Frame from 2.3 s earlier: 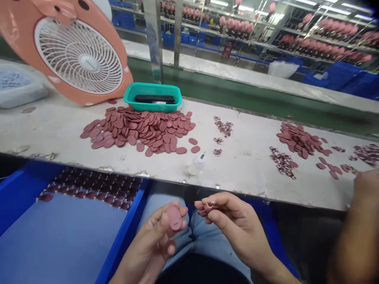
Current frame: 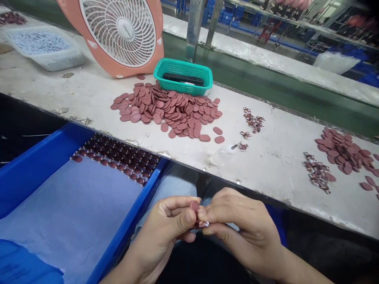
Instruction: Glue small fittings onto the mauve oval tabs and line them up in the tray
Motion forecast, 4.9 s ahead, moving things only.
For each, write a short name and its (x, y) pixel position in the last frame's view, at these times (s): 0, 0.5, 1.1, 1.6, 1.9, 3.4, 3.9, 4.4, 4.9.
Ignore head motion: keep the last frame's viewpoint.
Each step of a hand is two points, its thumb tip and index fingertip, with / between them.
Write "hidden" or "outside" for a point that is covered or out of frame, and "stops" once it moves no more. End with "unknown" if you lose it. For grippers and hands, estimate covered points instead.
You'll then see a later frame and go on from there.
mauve oval tab: (194, 212) (190, 211) (181, 208) (180, 204) (171, 198) (64, 171) (72, 166) (68, 162) (58, 154)
small metal fitting: (202, 223) (201, 222) (196, 217) (186, 206) (177, 198) (64, 168) hidden hidden hidden
needle-tip glue bottle: (221, 155) (221, 155) (221, 155) (221, 155) (221, 155) (221, 155) (221, 155) (221, 155) (232, 158)
left hand: (198, 209)/(197, 207) (196, 210)/(198, 204) (191, 203)/(194, 199) (181, 197)/(186, 195) (169, 190)/(177, 190) (76, 164)/(73, 166) (83, 161)/(78, 161) (96, 131)/(88, 121) (122, 148)/(130, 145)
right hand: (207, 228)/(199, 225) (204, 223)/(198, 221) (200, 218)/(192, 217) (185, 232)/(183, 190) (184, 209)/(179, 187) unknown

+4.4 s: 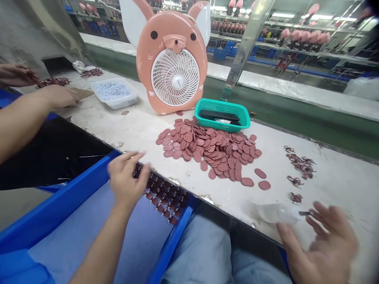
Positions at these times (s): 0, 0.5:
mauve oval tab: (115, 189) (125, 195)
needle-tip glue bottle: (280, 214) (306, 227)
left hand: (147, 166)/(141, 155) (173, 190)/(177, 184)
right hand: (275, 217)/(325, 201) (283, 220)/(291, 210)

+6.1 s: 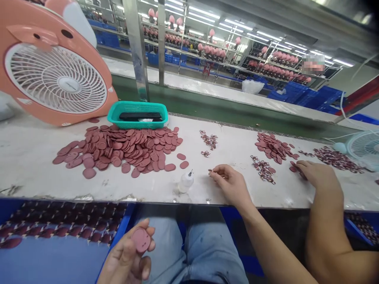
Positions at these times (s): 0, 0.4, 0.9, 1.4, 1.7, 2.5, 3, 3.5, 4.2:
mauve oval tab: hidden (160, 258) (158, 268) (159, 265) (159, 264) (157, 270) (156, 262) (156, 261) (144, 265)
small metal fitting: (211, 173) (187, 227) (166, 262) (165, 262) (163, 263) (167, 281) (162, 266) (159, 265) (149, 263)
right hand: (211, 172)/(211, 174) (190, 232)/(186, 224) (171, 267)/(163, 261) (170, 264)/(163, 265) (171, 263)/(162, 265) (176, 272)/(164, 277) (170, 260)/(158, 269) (166, 261)/(156, 267) (155, 271)/(143, 260)

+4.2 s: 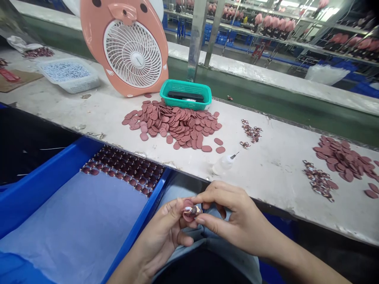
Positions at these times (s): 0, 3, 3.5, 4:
mauve oval tab: (188, 211) (103, 169) stops
bunch of small metal fittings: (252, 132) (250, 135) (262, 165) (259, 167)
right hand: (197, 219)/(189, 206) (239, 124)/(239, 121) (247, 154)/(244, 151) (244, 155)/(240, 155)

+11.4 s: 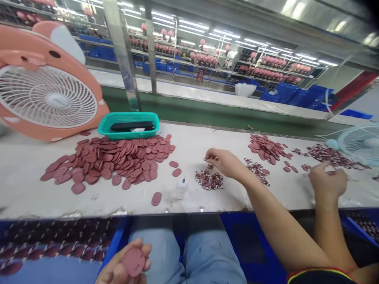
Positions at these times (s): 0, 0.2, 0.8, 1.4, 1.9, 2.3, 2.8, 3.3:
mauve oval tab: hidden hidden outside outside (154, 282) (154, 278) (150, 277) (142, 280)
small metal fitting: (207, 160) (204, 188) (156, 283) outside outside outside outside (148, 278)
right hand: (207, 160)/(206, 161) (206, 188)/(202, 184) outside outside outside outside outside outside/(138, 268)

